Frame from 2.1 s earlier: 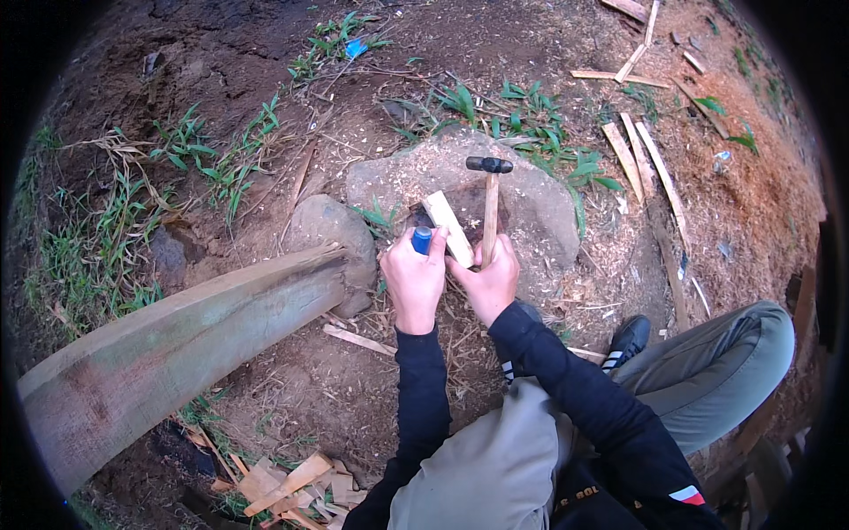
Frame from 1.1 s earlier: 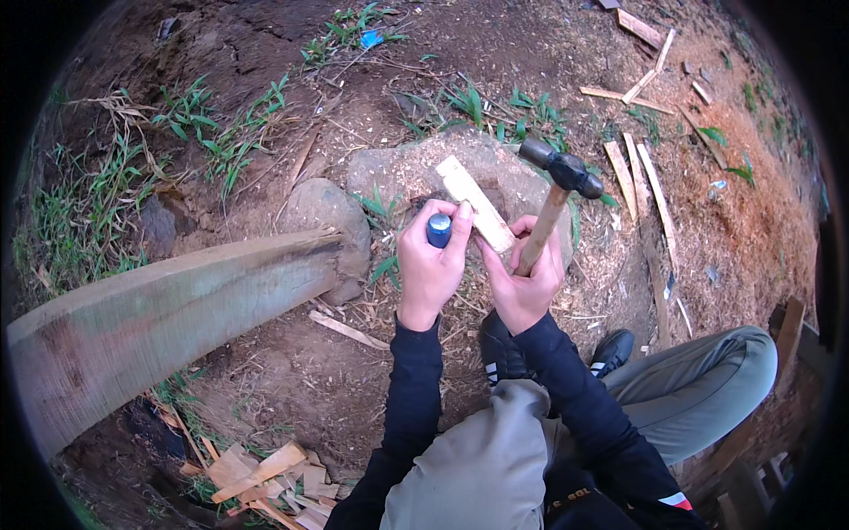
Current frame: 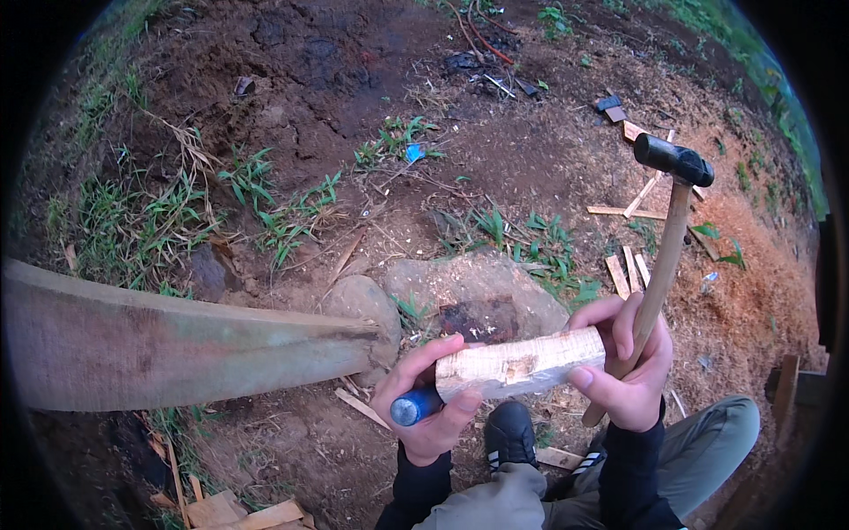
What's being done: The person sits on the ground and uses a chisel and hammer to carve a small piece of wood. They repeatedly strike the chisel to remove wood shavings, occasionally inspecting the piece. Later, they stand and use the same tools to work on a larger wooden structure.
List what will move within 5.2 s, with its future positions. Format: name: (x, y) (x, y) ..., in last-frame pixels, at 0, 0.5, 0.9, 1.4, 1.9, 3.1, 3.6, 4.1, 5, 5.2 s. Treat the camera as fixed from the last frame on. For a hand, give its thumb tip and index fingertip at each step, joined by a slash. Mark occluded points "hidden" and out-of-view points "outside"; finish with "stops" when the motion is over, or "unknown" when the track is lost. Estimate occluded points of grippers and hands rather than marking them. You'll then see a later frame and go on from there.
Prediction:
ball-peen hammer with wooden handle: (667, 254) (675, 264) (688, 267) (678, 275) (653, 279) (517, 271) (540, 299) (634, 291) (606, 306) (607, 304)
blue-handled chisel: (419, 404) (468, 408) (465, 404) (448, 396) (452, 392) (397, 357) (414, 351) (463, 350) (503, 425) (492, 417)
small pale notched wood piece: (520, 366) (547, 348) (552, 342) (538, 331) (524, 330) (484, 314) (484, 340) (559, 297) (558, 361) (547, 364)
left hand: (478, 396)/(447, 342) (530, 375)/(509, 333) (523, 375)/(505, 340) (507, 359)/(475, 328) (502, 349)/(465, 312) (396, 329)/(397, 332) (432, 329)/(425, 339) (491, 332)/(476, 314) (554, 406)/(545, 378) (539, 397)/(533, 370)
right hand: (572, 375)/(624, 342) (602, 329)/(637, 322) (602, 342)/(643, 326) (587, 348)/(636, 333) (576, 339)/(616, 330) (507, 316)/(508, 304) (508, 343)/(528, 336) (596, 306)/(619, 312) (573, 357)/(587, 347) (560, 366)/(583, 347)

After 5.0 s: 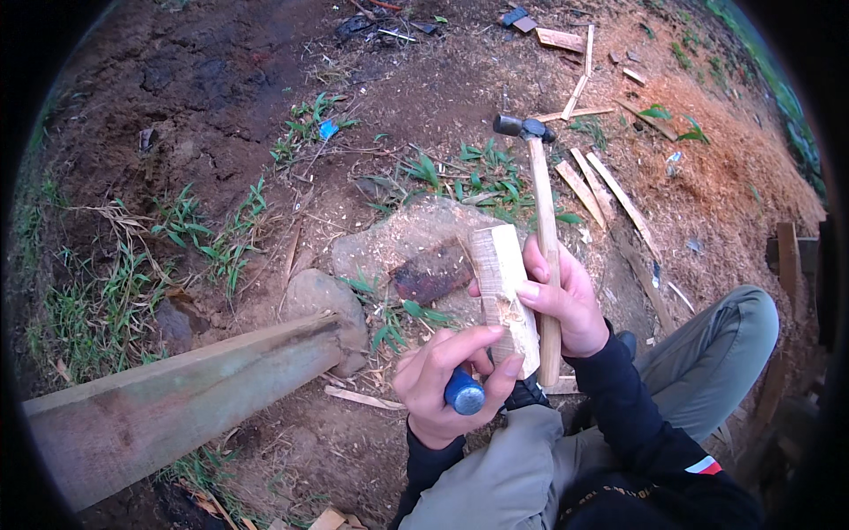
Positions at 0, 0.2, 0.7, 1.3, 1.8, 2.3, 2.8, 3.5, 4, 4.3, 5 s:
ball-peen hammer with wooden handle: (545, 219) (545, 217) (546, 219) (557, 207) (558, 214) (518, 222) (437, 199) (492, 202) (460, 210) (470, 213) (459, 215)
blue-handled chisel: (460, 390) (449, 383) (453, 387) (410, 354) (423, 355) (371, 315) (349, 352) (348, 349) (357, 352) (357, 345) (366, 293)
small pale notched wood piece: (505, 299) (493, 306) (500, 301) (490, 288) (478, 312) (446, 274) (428, 275) (432, 271) stops
left hand: (517, 352)/(491, 326) (498, 345)/(477, 319) (494, 344)/(483, 309) (466, 319)/(406, 294) (461, 313)/(392, 276) (399, 293)/(350, 263) (314, 345)/(337, 339) (320, 367)/(324, 333) (314, 361)/(327, 332) (322, 350)/(332, 331) (345, 288)/(341, 275)
right hand: (522, 290)/(540, 272) (509, 305)/(535, 274) (508, 308)/(535, 271) (498, 310)/(528, 259) (502, 363)/(537, 285) (484, 278)/(509, 267) (441, 250)/(456, 243) (462, 244)/(477, 244) (452, 257)/(454, 235) (454, 263)/(458, 245) (453, 261)/(461, 245)

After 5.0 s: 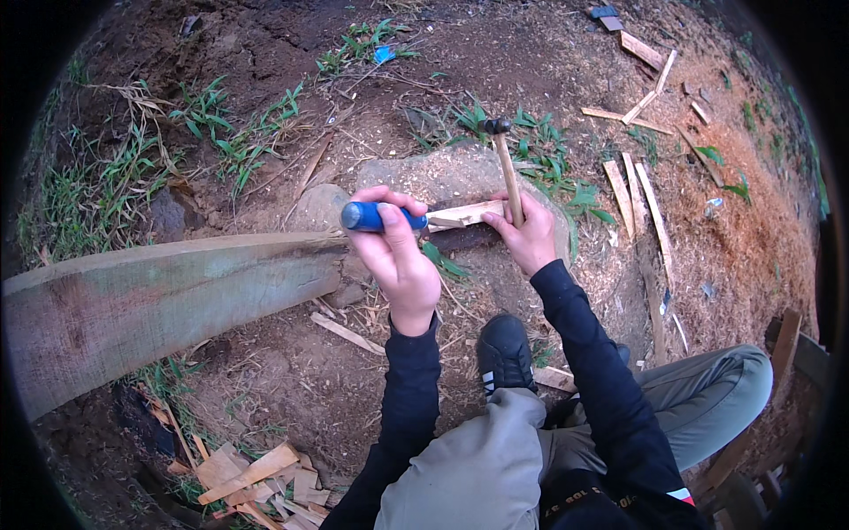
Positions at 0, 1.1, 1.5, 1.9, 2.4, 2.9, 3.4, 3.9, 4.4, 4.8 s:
blue-handled chisel: (402, 219) (365, 231) (385, 210) (387, 195) (389, 216) stops
left hand: (381, 205)/(378, 191) (357, 203)/(347, 205) (344, 193)/(349, 183) (398, 160)/(394, 183) (401, 174)/(400, 212) (394, 176)/(397, 214) (386, 176)/(391, 213) (373, 178)/(385, 214) (367, 176)/(382, 216) (376, 173)/(382, 209)

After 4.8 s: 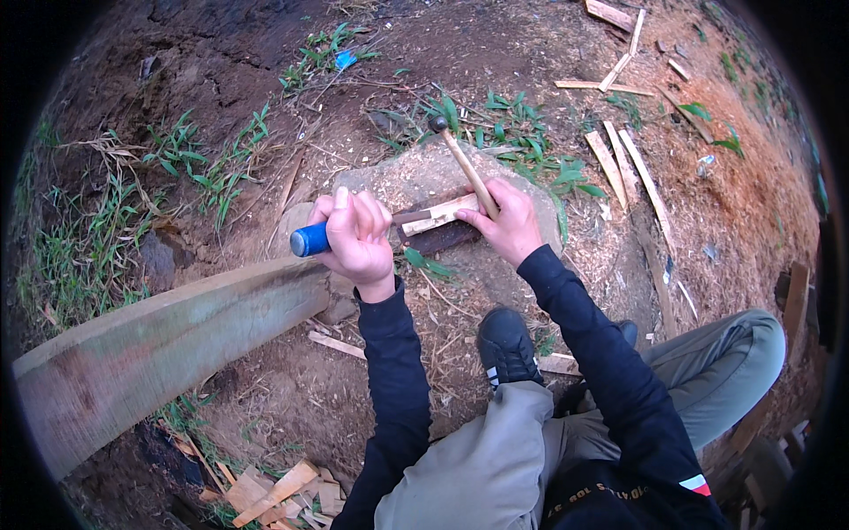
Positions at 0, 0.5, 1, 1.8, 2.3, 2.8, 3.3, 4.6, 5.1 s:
ball-peen hammer with wooden handle: (467, 166) (550, 68) (391, 168) (277, 96) hidden (234, 94) (272, 74) (360, 134) hidden
blue-handled chisel: (350, 231) (350, 227) (371, 210) (362, 211) (349, 212) (340, 215) (338, 219) (383, 203) (371, 201)
left hand: (334, 194)/(347, 228) (348, 187)/(354, 220) (385, 170)/(395, 206) (381, 171)/(382, 209) (361, 172)/(366, 208) (334, 175)/(337, 207) (321, 183)/(325, 213) (394, 169)/(395, 201) (387, 168)/(393, 200)
right hand: (463, 209)/(487, 202) (543, 122)/(553, 137) (487, 165)/(552, 147) (413, 127)/(519, 124) unknown

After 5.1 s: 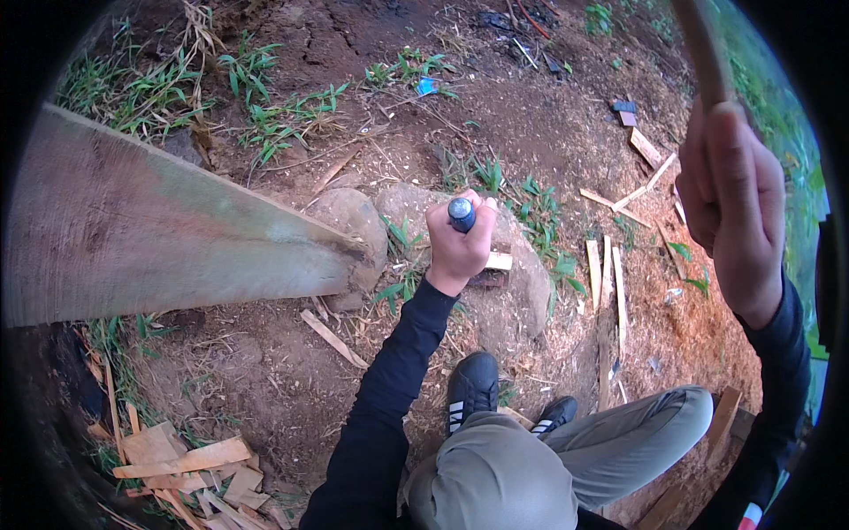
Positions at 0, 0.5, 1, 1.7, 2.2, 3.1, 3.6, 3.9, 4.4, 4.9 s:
ball-peen hammer with wooden handle: (703, 53) (545, 205) (558, 190) hidden hidden (656, 124) (577, 157) (655, 110) (604, 181) (559, 203)
blue-handled chisel: (462, 219) (465, 221) (459, 216) (478, 216) (484, 215) (494, 216) (486, 217) (488, 209) (457, 202) (416, 212)
left hand: (490, 201)/(480, 227) (491, 204)/(476, 228) (483, 199)/(474, 225) (498, 202)/(485, 224) (507, 205)/(495, 224) (512, 202)/(497, 225) (508, 202)/(496, 226) (509, 203)/(497, 224) (483, 193)/(474, 219) (424, 184)/(413, 211)
right hand: (669, 159)/(654, 194) (607, 213)/(623, 233) (619, 232)/(636, 230) (754, 141)/(723, 175) unknown

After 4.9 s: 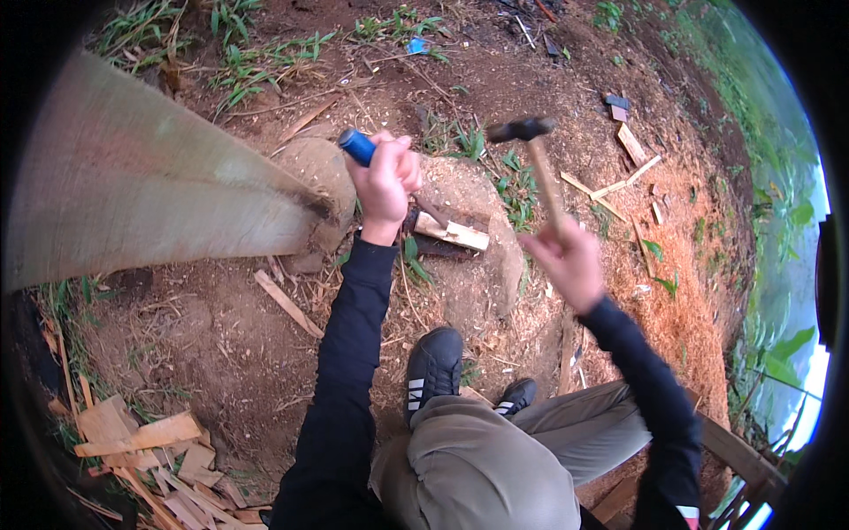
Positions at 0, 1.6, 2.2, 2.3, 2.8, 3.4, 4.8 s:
ball-peen hammer with wooden handle: (544, 179) (471, 195) (469, 194) (469, 193) (467, 195) (467, 203) (489, 218)
blue-handled chisel: (385, 170) (385, 202) (383, 199) (384, 197) (381, 195) (396, 178) (436, 151)
left hand: (398, 139)/(381, 169) (375, 170)/(369, 198) (371, 166)/(364, 191) (375, 163)/(367, 189) (371, 161)/(362, 188) (394, 143)/(384, 161) (438, 91)/(435, 129)
right hand: (523, 241)/(539, 233) (460, 254)/(469, 231) (459, 255)/(468, 231) (459, 254)/(468, 231) (460, 254)/(469, 233) (458, 258)/(467, 235) (445, 252)/(466, 240)

